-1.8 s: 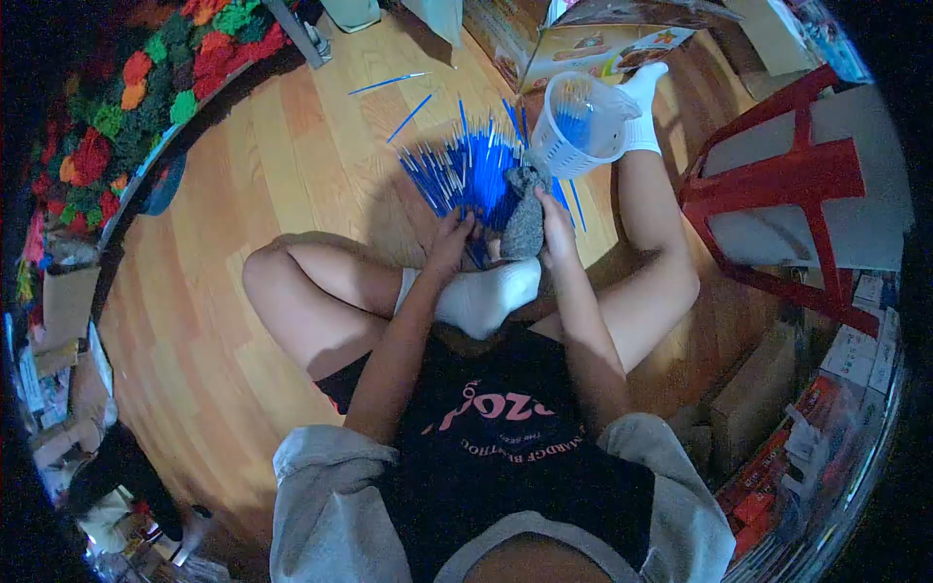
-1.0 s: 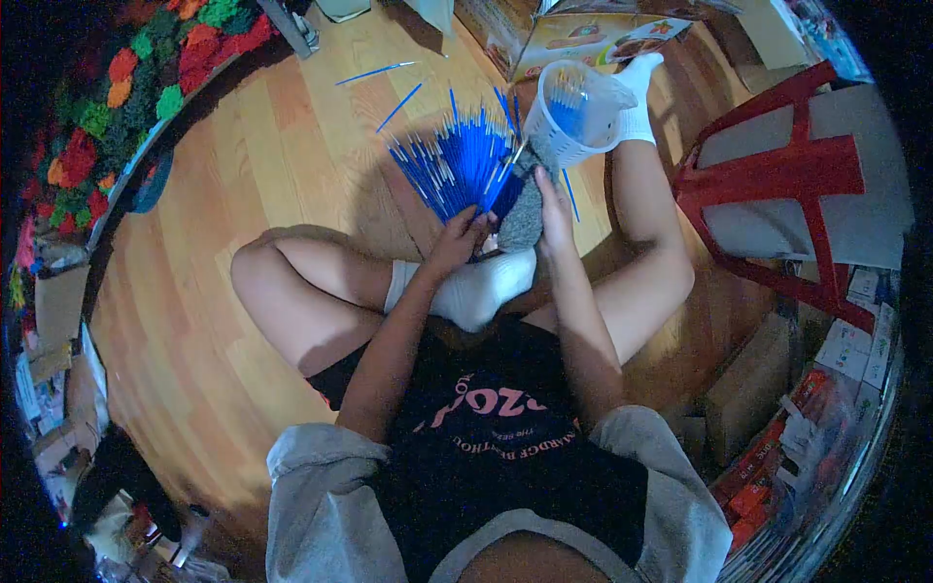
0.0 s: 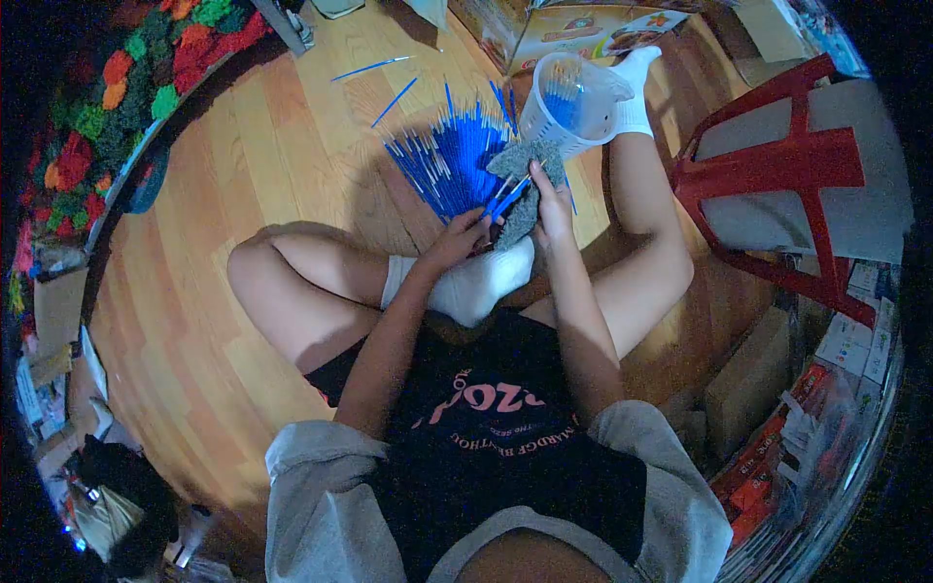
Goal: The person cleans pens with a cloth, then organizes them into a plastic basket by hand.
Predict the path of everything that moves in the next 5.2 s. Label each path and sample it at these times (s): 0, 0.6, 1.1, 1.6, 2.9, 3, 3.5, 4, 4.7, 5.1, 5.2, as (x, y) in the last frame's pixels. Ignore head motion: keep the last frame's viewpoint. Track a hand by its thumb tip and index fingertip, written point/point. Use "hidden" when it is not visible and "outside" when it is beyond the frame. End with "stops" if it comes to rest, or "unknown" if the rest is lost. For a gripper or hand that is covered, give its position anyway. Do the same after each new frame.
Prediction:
gray cloth: (522, 189) (508, 187) (491, 202) (497, 204) (484, 204) (483, 206) (481, 221) (484, 215) (492, 195) (505, 192) (508, 190)
small bunch of blue brush pens: (504, 198) (492, 193) (478, 186) (495, 195) (460, 201) (460, 200) (449, 208) (462, 185) (616, 49) hidden hidden
left hand: (491, 220)/(501, 223) (485, 213)/(495, 218) (470, 207)/(471, 205) (483, 205)/(481, 202) (457, 187)/(454, 181) (458, 189)/(454, 182) (450, 190)/(445, 192) (451, 163)/(451, 168) (626, 32)/(612, 28) (555, 42)/(544, 39) (475, 70)/(466, 71)
right hand: (532, 166)/(530, 158) (509, 176)/(509, 172) (502, 181)/(483, 183) (499, 175)/(495, 173) (459, 194)/(455, 185) (458, 200)/(454, 188) (457, 235)/(457, 215) (462, 216)/(467, 204) (479, 212)/(489, 201) (493, 211)/(500, 199) (491, 207)/(500, 196)

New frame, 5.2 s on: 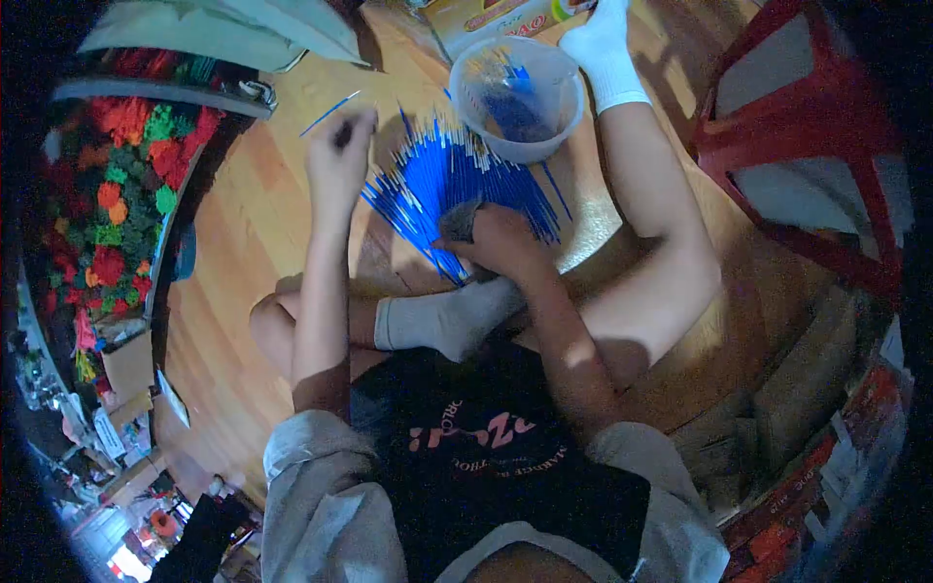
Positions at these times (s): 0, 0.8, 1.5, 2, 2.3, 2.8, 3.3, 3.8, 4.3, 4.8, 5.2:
gray cloth: (461, 226) (464, 220) (442, 230) (454, 227) (471, 218) (444, 235) (425, 289) (435, 278) (440, 250) (438, 262) (434, 266)
small bunch of blue brush pens: hidden (408, 226) (433, 193) (459, 197) (472, 194) (457, 203) (409, 231) (360, 237) (337, 202) (333, 220) (344, 217)
left hand: (369, 117)/(368, 117) (434, 249)/(421, 241) (422, 236)/(428, 218) (445, 249)/(444, 229) (450, 248)/(448, 242) (430, 247)/(432, 234) (405, 232)/(400, 226) (345, 222)/(353, 220) (320, 180)/(329, 178) (316, 196)/(329, 188) (324, 205)/(341, 195)
right hand: (438, 253)/(457, 232) (449, 230)/(463, 215) (420, 226)/(424, 216) (445, 193)/(445, 194) (466, 182)/(458, 191) (437, 205)/(432, 212) (403, 260)/(404, 252) (399, 263)/(402, 258) (415, 226)/(417, 229) (409, 247)/(410, 244) (404, 257)/(407, 253)

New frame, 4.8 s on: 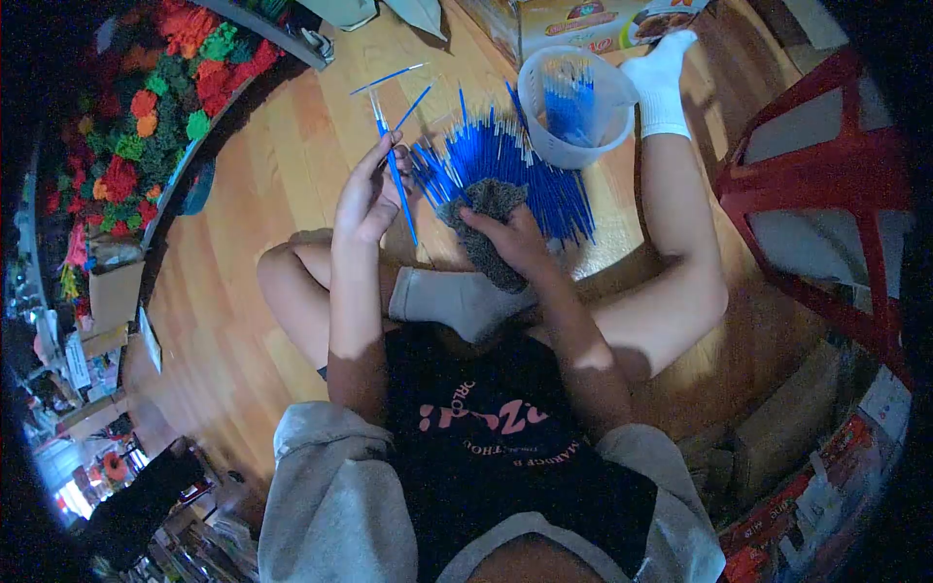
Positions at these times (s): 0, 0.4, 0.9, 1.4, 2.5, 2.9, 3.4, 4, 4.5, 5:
gray cloth: (488, 230) (483, 233) (486, 234) (487, 235) (494, 231) (537, 181) (529, 183) (519, 185) (498, 224) (497, 225)
small bunch of blue brush pens: (394, 168) (408, 166) (414, 163) (410, 162) (447, 173) (309, 241) (471, 481) (481, 459) (363, 423) (399, 465)
left hand: (384, 139)/(398, 136) (391, 149)/(410, 144) (398, 151)/(412, 141) (389, 155)/(406, 141) (437, 170)/(452, 166) (291, 232)/(328, 237) (435, 567)/(493, 553) (467, 571)/(529, 556) (345, 327)/(425, 332) (387, 503)/(473, 502)
right hand: (465, 209)/(464, 208) (457, 219)/(459, 217) (462, 215)/(465, 214) (461, 216)/(464, 215) (472, 204)/(475, 202) (509, 190)/(508, 187) (497, 182)/(495, 180) stops

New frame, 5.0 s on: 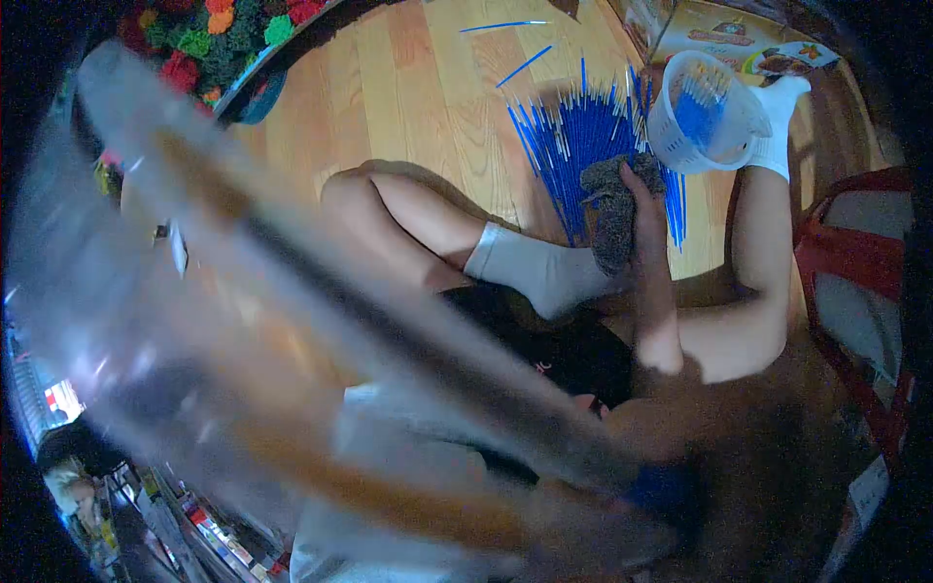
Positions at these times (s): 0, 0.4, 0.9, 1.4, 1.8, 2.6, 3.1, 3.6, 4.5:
gray cloth: (614, 208) (611, 207) (604, 209) (625, 186) (608, 212) (589, 209) (579, 252) (584, 254) (586, 219)
small bunch of blue brush pens: (656, 496) (637, 537) (644, 551) (586, 184) (565, 129) (636, 2) (755, 26) (763, 62) hidden
left hand: (691, 546)/(726, 526) outside/(726, 572) outside/(731, 562) (612, 198)/(630, 216) (592, 126)/(584, 126) (660, 14)/(662, 8) (767, 42)/(766, 27) (769, 71)/(772, 57) (546, 146)/(533, 150)
right hand: (623, 166)/(617, 164) (618, 170)/(613, 169) (609, 167)/(605, 168) (624, 170)/(617, 167) (599, 178)/(600, 170) (565, 209)/(580, 213) (565, 215)/(571, 206) (574, 212)/(580, 207) (562, 221)/(589, 222)

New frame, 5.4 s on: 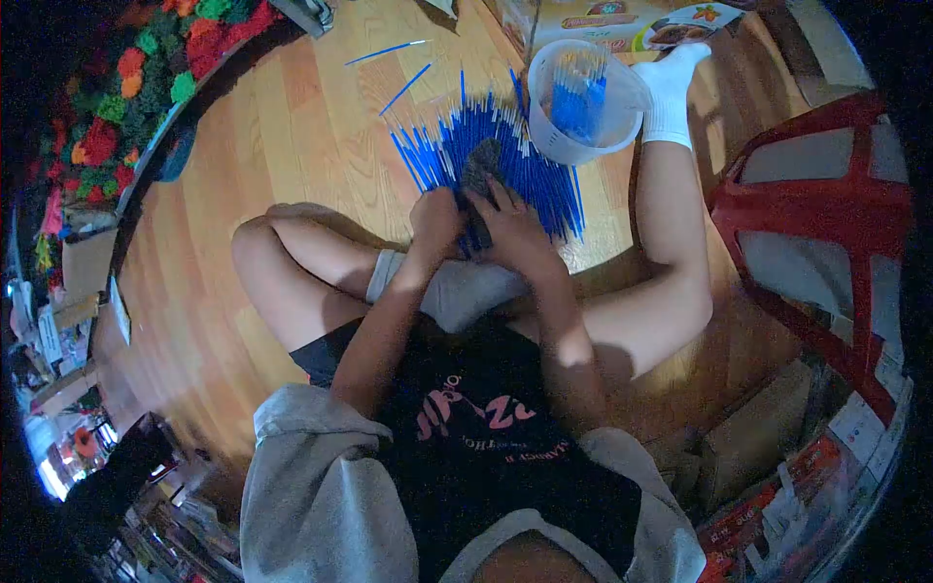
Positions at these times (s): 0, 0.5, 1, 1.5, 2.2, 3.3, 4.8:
gray cloth: (481, 178) (485, 195) (501, 189) (496, 187) (492, 189) (512, 201) (503, 197)
small bunch of blue brush pens: hidden hidden (426, 179) (423, 154) (396, 145) (453, 190) (494, 185)
left hand: (463, 208)/(448, 206) (463, 215)/(453, 213) (443, 207)/(436, 197) (431, 185)/(428, 181) (397, 168)/(412, 169) (437, 204)/(447, 199) (491, 199)/(489, 199)
right hand: (483, 244)/(474, 186) (495, 223)/(497, 180) (501, 183)/(527, 164) (505, 171)/(526, 162) (505, 173)/(510, 152) (530, 194)/(514, 134) (496, 161)/(499, 167)

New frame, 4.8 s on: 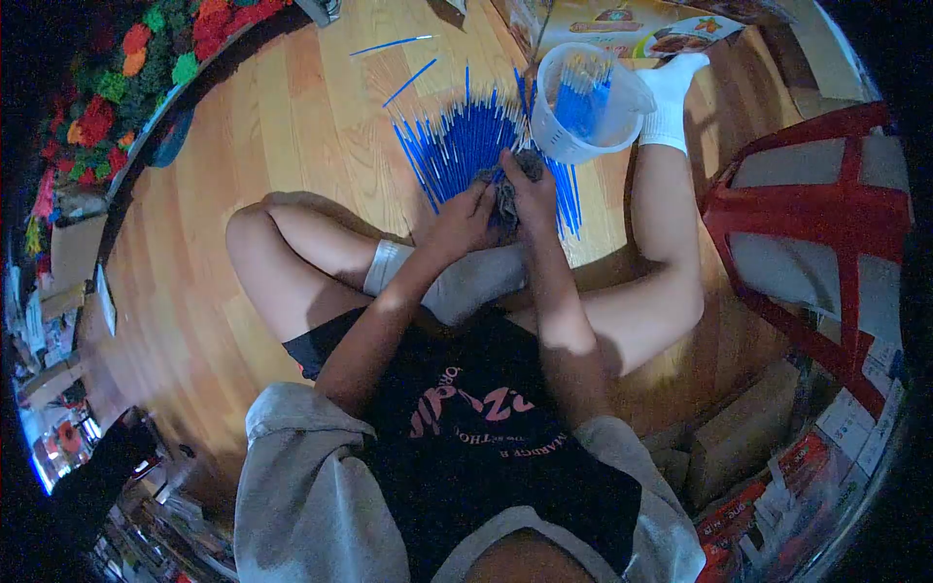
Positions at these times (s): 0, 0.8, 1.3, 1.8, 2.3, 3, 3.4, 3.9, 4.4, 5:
gray cloth: (507, 189) (491, 192) (484, 184) (467, 190) (468, 200) (489, 185) (490, 186) (513, 186) (504, 186) (492, 198)
small bunch of blue brush pens: (499, 178) (496, 180) (465, 173) (451, 178) (416, 173) (628, 33) hidden hidden hidden hidden
left hand: (496, 191)/(492, 192) (491, 214)/(484, 217) (466, 172)/(455, 166) (457, 175)/(441, 179) (403, 153)/(405, 157) (635, 3)/outside (627, 51)/(616, 22) (450, 159)/(438, 161) (469, 174)/(461, 172) (427, 204)/(431, 200)
right hand: (502, 154)/(504, 161) (490, 156)/(496, 160) (457, 184)/(482, 178) (449, 202)/(467, 172) (443, 221)/(471, 181) (466, 197)/(491, 174) (468, 199)/(490, 174) (499, 166)/(518, 159) (494, 168)/(510, 160) (520, 158)/(505, 159)

